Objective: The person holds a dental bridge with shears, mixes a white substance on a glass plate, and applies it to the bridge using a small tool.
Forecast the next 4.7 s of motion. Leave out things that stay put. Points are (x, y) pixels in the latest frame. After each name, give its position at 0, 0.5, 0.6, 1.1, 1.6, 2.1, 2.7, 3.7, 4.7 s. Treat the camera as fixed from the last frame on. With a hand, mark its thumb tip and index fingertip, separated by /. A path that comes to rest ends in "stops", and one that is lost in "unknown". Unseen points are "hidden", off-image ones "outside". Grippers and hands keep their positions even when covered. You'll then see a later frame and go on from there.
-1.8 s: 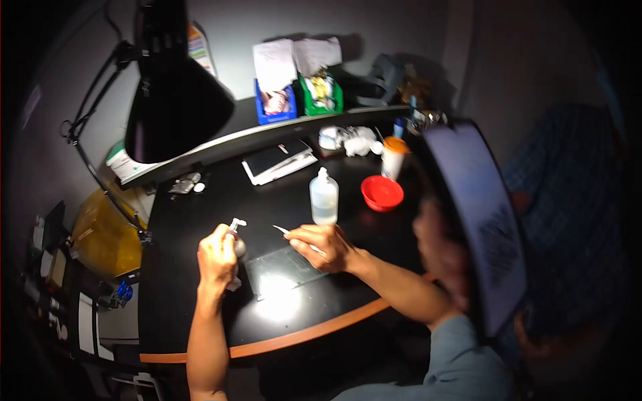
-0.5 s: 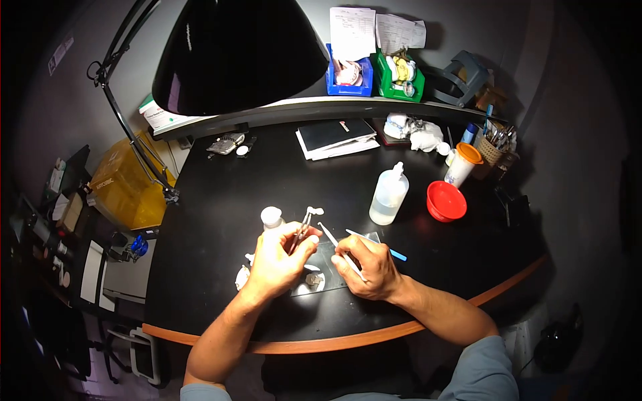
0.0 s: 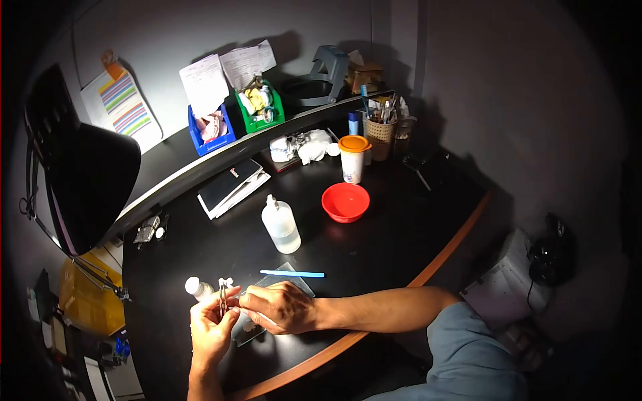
metal locking forceps: (222, 299) (215, 296) (208, 294) (203, 284) (197, 290) stops
small white dental bridge: (227, 282) (215, 278) (208, 275) (202, 265) (198, 269) stops
white dental applicator tool: (244, 310) (235, 308) (236, 311) (224, 305) (213, 302) stops
left hand: (239, 308)/(237, 289) (228, 310)/(231, 287) (222, 307)/(223, 284) (210, 294)/(210, 282) (205, 298)/(209, 284) (205, 300)/(208, 282) stops
right hand: (248, 313)/(246, 304) (254, 321)/(237, 307) (263, 318)/(238, 302) (398, 204)/(400, 195) (457, 167)/(453, 164) (459, 165)/(452, 168) stops

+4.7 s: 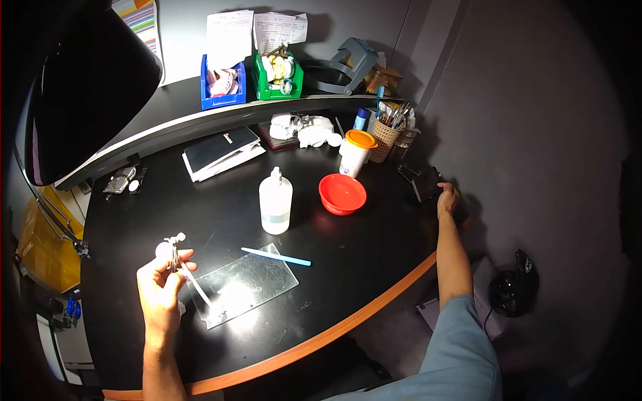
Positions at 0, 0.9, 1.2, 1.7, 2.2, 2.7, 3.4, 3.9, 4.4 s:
left hand: (178, 274)/(189, 253) (180, 273)/(190, 254) (180, 274)/(190, 254) (180, 274)/(189, 253) (181, 273)/(190, 253) (179, 273)/(188, 253) (186, 263)/(191, 246) (183, 268)/(191, 254) (183, 271)/(191, 253)
right hand: (446, 184)/(438, 184) (447, 184)/(437, 182) (444, 183)/(435, 181) (447, 184)/(436, 181) (446, 184)/(437, 184) (445, 184)/(435, 185) (448, 182)/(442, 178) (450, 181)/(446, 177) (541, 322)/(576, 266)

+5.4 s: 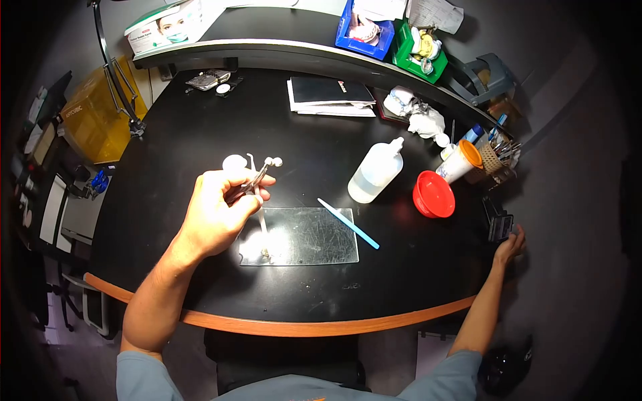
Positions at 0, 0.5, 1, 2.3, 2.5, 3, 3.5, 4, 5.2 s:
metal locking forceps: (254, 182) (257, 181) (258, 183) (262, 186) (261, 189) stops
small white dental bridge: (274, 161) (279, 160) (281, 163) (284, 165) (285, 169) stops
right hand: (511, 234)/(518, 225) (512, 235)/(512, 226) (515, 237)/(513, 226) (512, 234)/(504, 228) (512, 234)/(504, 229) (513, 235)/(503, 230) (513, 238)/(507, 230) (514, 238)/(509, 231) (501, 210)/(509, 207)

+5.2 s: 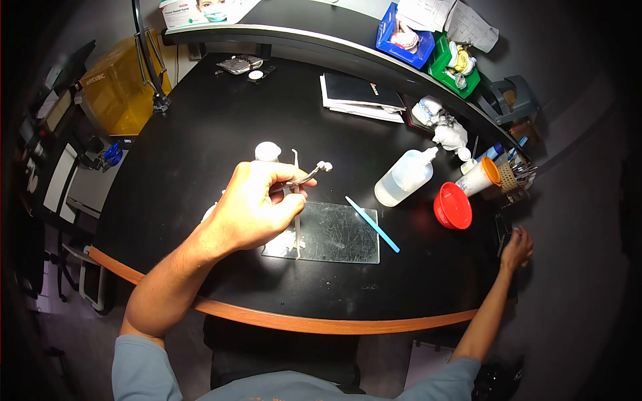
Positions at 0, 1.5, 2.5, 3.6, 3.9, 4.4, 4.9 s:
black smartphone: (507, 239) (509, 218) (512, 235) stops
left hand: (289, 197)/(306, 186) (289, 190)/(300, 180) (290, 188)/(303, 179) (288, 192)/(303, 181) (290, 191)/(303, 180) (295, 190)/(303, 180) (301, 192)/(307, 184)
right hand: (512, 229)/(519, 227) (507, 242)/(502, 229) (526, 247)/(533, 238) (517, 251)/(521, 240) (516, 252)/(521, 239) (527, 247)/(532, 242) (542, 367)/(552, 354)

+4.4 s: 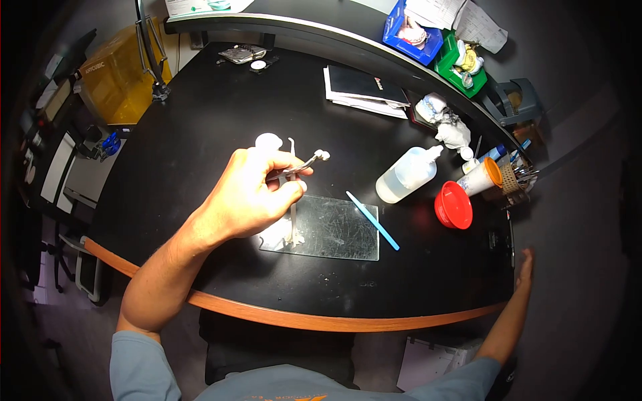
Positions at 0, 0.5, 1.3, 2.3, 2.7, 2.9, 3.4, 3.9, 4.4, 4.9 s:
metal locking forceps: (297, 169) (293, 171) (302, 184) (317, 191) (294, 169) (288, 164) (291, 168) (301, 179) (305, 187) (308, 191)
small white dental bridge: (322, 154) (320, 156) (330, 170) (341, 177) (318, 152) (310, 148) (310, 163) (317, 184) (317, 194) (315, 198)
white dental applicator tool: (293, 206) (294, 204) (298, 220) (311, 228) (351, 224) (336, 246) (317, 256) (318, 254) (350, 237) (340, 231)
left hand: (295, 183)/(304, 173) (302, 186)/(309, 178) (303, 200)/(313, 188) (311, 210)/(332, 205) (289, 191)/(309, 171) (282, 175)/(293, 160) (285, 178)/(292, 159) (288, 185)/(300, 162) (290, 195)/(298, 176) (290, 198)/(300, 181)
right hand: (525, 250)/(530, 245) (538, 374)/(549, 362) (488, 389)/(501, 391) (305, 246)/(300, 231) (343, 229)/(348, 223) (335, 248)/(340, 247) (322, 266)/(318, 260) (322, 266)/(317, 259) (350, 253)/(350, 241) (336, 246)/(337, 234)

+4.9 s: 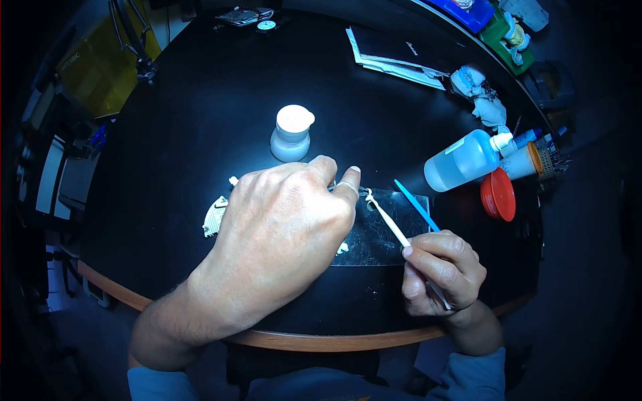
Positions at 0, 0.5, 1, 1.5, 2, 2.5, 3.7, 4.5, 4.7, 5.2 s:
metal locking forceps: (359, 188) (359, 189) (360, 190) (359, 200) (357, 204) (356, 204) (350, 193) (341, 195) stops
small white dental bridge: (369, 198) (368, 199) (371, 201) (368, 210) (364, 212) (363, 212) (367, 202) (357, 206) stops
white dental applicator tool: (406, 246) (405, 246) (410, 245) (411, 249) (406, 252) (403, 255) (426, 240) (421, 254) (422, 254) (423, 259)
left hand: (334, 199)/(347, 174) (335, 200)/(346, 175) (335, 199)/(347, 176) (331, 204)/(340, 186) (330, 206)/(340, 189) (330, 206)/(337, 190) (326, 204)/(346, 175) stops
right hand: (401, 266)/(404, 251) (399, 270)/(402, 254) (403, 268)/(408, 252) (411, 269)/(411, 255) (408, 269)/(404, 259) (403, 274)/(399, 261) (431, 252)/(427, 244) (429, 270)/(423, 258) (428, 271)/(424, 259) (430, 272)/(426, 264)

